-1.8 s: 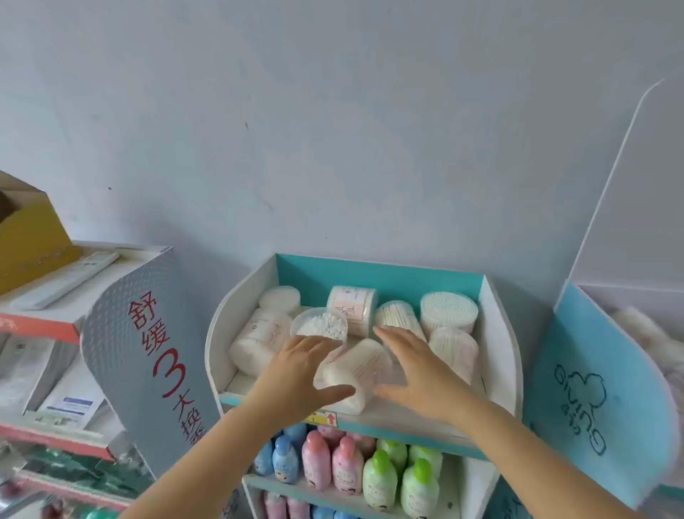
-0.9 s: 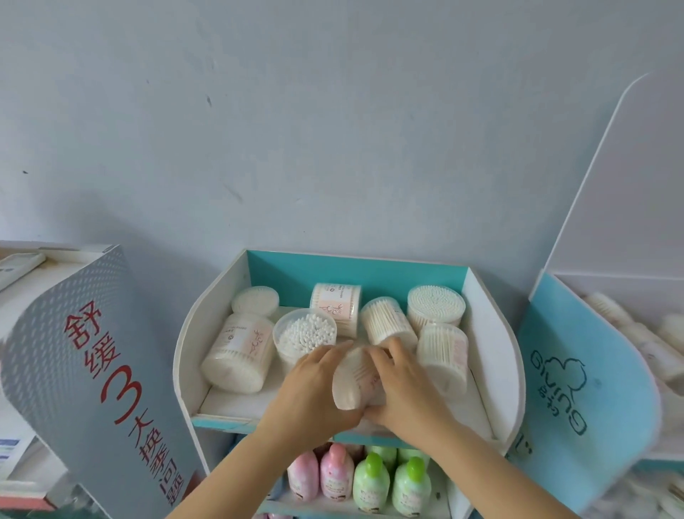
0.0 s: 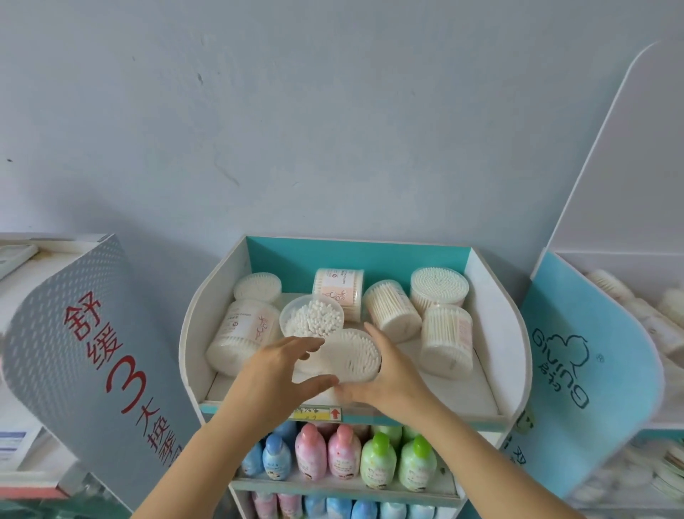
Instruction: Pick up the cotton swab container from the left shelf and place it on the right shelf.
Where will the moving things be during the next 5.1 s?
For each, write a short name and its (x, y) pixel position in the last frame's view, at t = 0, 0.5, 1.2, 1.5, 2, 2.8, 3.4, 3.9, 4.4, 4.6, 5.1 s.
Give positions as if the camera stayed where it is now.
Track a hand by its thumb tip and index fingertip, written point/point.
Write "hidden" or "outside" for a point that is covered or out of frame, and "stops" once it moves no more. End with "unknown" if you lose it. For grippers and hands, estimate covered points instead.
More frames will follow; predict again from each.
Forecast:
small cotton swab container: (342, 362) (369, 328) (396, 355) (478, 373) outside outside outside outside outside stops
left hand: (345, 383)/(329, 337) (371, 382)/(346, 314) (403, 398)/(382, 350) (498, 432)/(455, 362) outside outside outside outside outside outside outside
right hand: (332, 389)/(359, 316) (378, 300)/(368, 309) (413, 338)/(403, 331) (511, 360)/(474, 342) outside outside outside outside outside outside outside

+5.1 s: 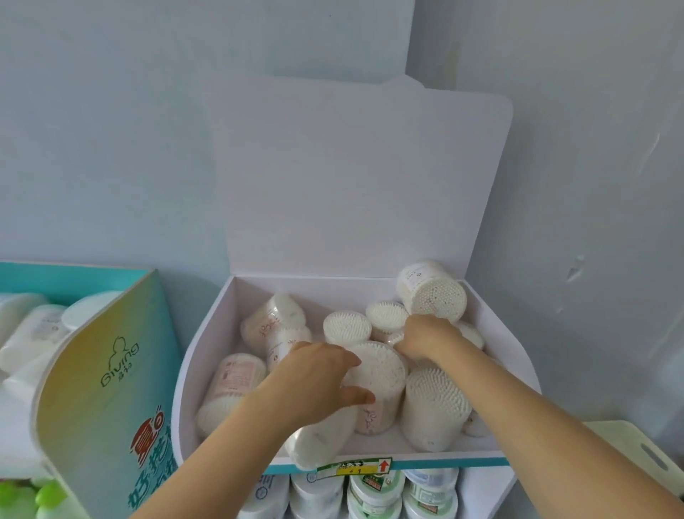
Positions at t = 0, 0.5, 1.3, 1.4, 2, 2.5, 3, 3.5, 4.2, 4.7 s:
small cotton swab container: (435, 409) (435, 409) (435, 409) (435, 409) (435, 409) (435, 409) (435, 409) (427, 402) (417, 370) (410, 359)
small cotton swab container: (401, 342) (400, 342) (404, 339) (408, 337) (415, 331) (421, 313) (433, 369) (492, 414) (453, 412) (430, 405)
large cotton swab container: (318, 430) (316, 430) (310, 434) (311, 433) (316, 432) (320, 433) (319, 426) (310, 402) stops
large cotton swab container: (375, 385) (375, 385) (375, 385) (375, 385) (375, 385) (375, 385) (375, 385) (363, 363) (348, 353) (360, 358)
left hand: (377, 391)/(362, 350) (372, 385)/(357, 362) (365, 379)/(348, 376) (365, 377)/(346, 375) (365, 376)/(348, 375) (366, 372)/(352, 373) (385, 365)/(366, 353) (438, 434)/(430, 344) (393, 367)/(417, 356) (338, 344)/(345, 325)
right hand: (395, 344)/(409, 343) (393, 355)/(412, 351) (376, 339)/(410, 322) (382, 335)/(414, 311) (400, 319)/(429, 289) (437, 293)/(433, 286) (445, 348)/(454, 330) (482, 428)/(525, 381) (425, 430)/(479, 415) (402, 418)/(455, 402)

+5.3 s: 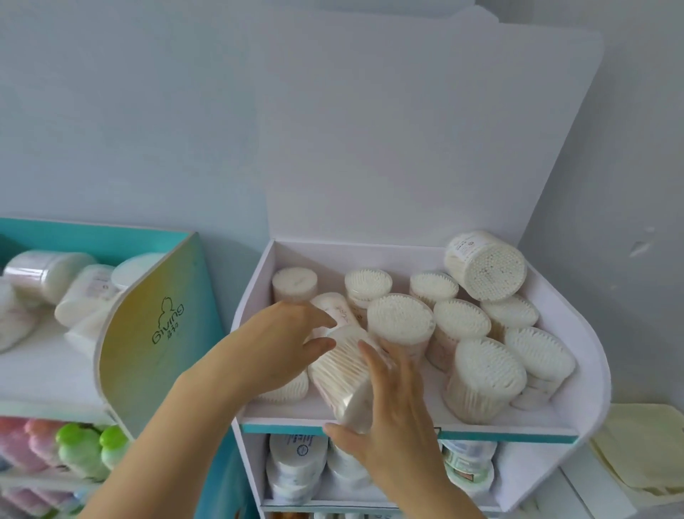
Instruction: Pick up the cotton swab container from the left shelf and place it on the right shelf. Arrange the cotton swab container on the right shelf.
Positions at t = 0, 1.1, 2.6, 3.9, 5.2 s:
large cotton swab container: (344, 377) (422, 377) outside outside (27, 343)
left hand: (337, 333)/(341, 314) (424, 392)/(392, 355) outside outside outside
right hand: (318, 432)/(357, 338) (462, 353)/(374, 345) unknown

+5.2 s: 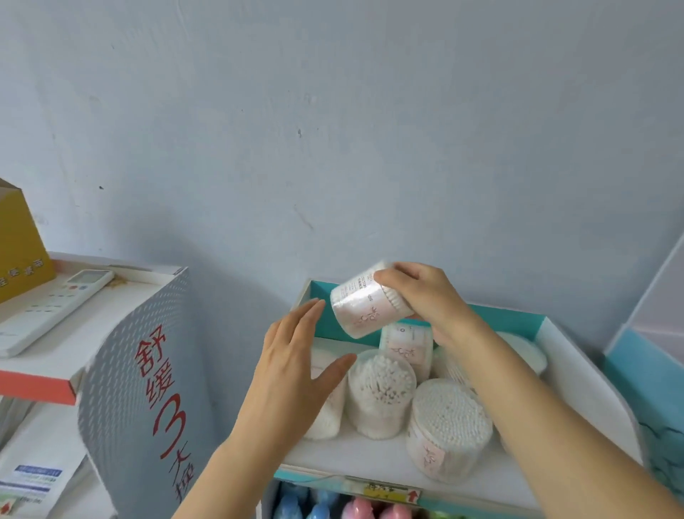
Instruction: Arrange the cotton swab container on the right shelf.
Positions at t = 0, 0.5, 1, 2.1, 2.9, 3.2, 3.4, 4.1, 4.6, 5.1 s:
small cotton swab container: (370, 301) (429, 343) (535, 369) outside outside stops
left hand: (357, 356)/(327, 294) (452, 398)/(404, 326) (576, 429)/(511, 362) outside outside outside outside outside outside outside
right hand: (375, 275)/(374, 281) (449, 315)/(441, 290) (557, 383)/(525, 352) outside outside outside outside outside outside outside

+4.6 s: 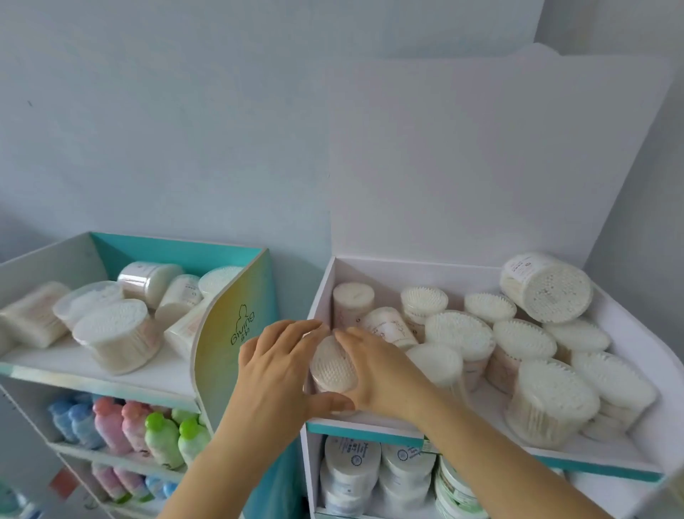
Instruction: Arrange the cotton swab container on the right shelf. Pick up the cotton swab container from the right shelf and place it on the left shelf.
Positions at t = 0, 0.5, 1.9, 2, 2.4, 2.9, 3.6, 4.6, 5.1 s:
small cotton swab container: (436, 369) (436, 369) (432, 388) (427, 392) (389, 380) (407, 378) stops
small cotton swab container: (333, 366) (341, 363) (343, 364) (343, 363) (344, 361) (342, 369) (340, 382) stops
large cotton swab container: (545, 287) (545, 287) (545, 287) (545, 287) (545, 287) (545, 287) (539, 274) (368, 330) (199, 349)
left hand: (363, 400)/(331, 339) (372, 398)/(351, 380) (361, 377)/(352, 353) (360, 377)/(351, 356) (366, 398)/(352, 370) (403, 426)/(384, 384) (434, 382)/(428, 350) (369, 324)/(360, 302) (190, 353)/(192, 329)
right hand: (325, 397)/(330, 321) (372, 317)/(387, 296) (394, 390)/(388, 324) (399, 391)/(388, 335) (362, 377)/(378, 332) (464, 318)/(484, 285) (516, 289)/(573, 257) (359, 398)/(388, 305) (191, 419)/(225, 312)

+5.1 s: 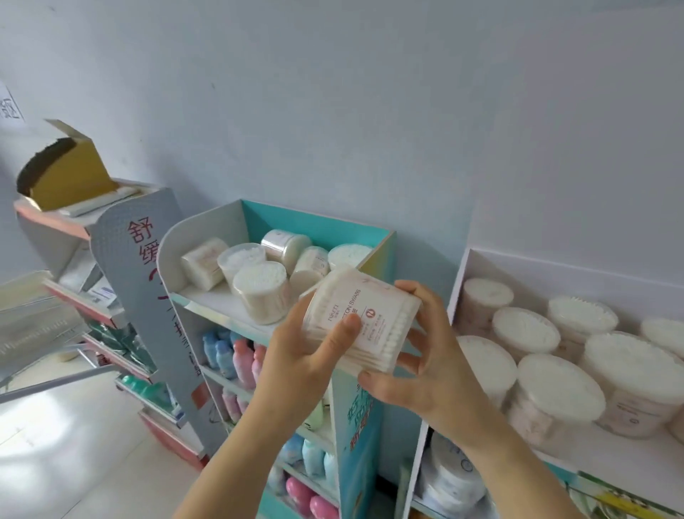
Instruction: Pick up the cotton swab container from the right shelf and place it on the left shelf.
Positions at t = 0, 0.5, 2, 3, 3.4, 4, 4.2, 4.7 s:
large cotton swab container: (360, 320) (160, 291) (109, 228) (159, 241) (114, 211) stops
large cotton swab container: (205, 263) (205, 263) (205, 263) (231, 212) (223, 225) (183, 264) (194, 266) (195, 255)
left hand: (360, 323)/(356, 300) (215, 300)/(222, 288) (166, 273)/(134, 220) (198, 292)/(199, 260) (179, 245)/(186, 231) (161, 271)/(181, 237) (181, 288)/(187, 258) (192, 284)/(198, 263)
right hand: (355, 384)/(385, 289) (182, 348)/(240, 287) (186, 240)/(206, 213) (232, 199)/(243, 213) (208, 222)/(249, 209) (184, 306)/(179, 262) (194, 294)/(183, 261) (218, 248)/(221, 232)

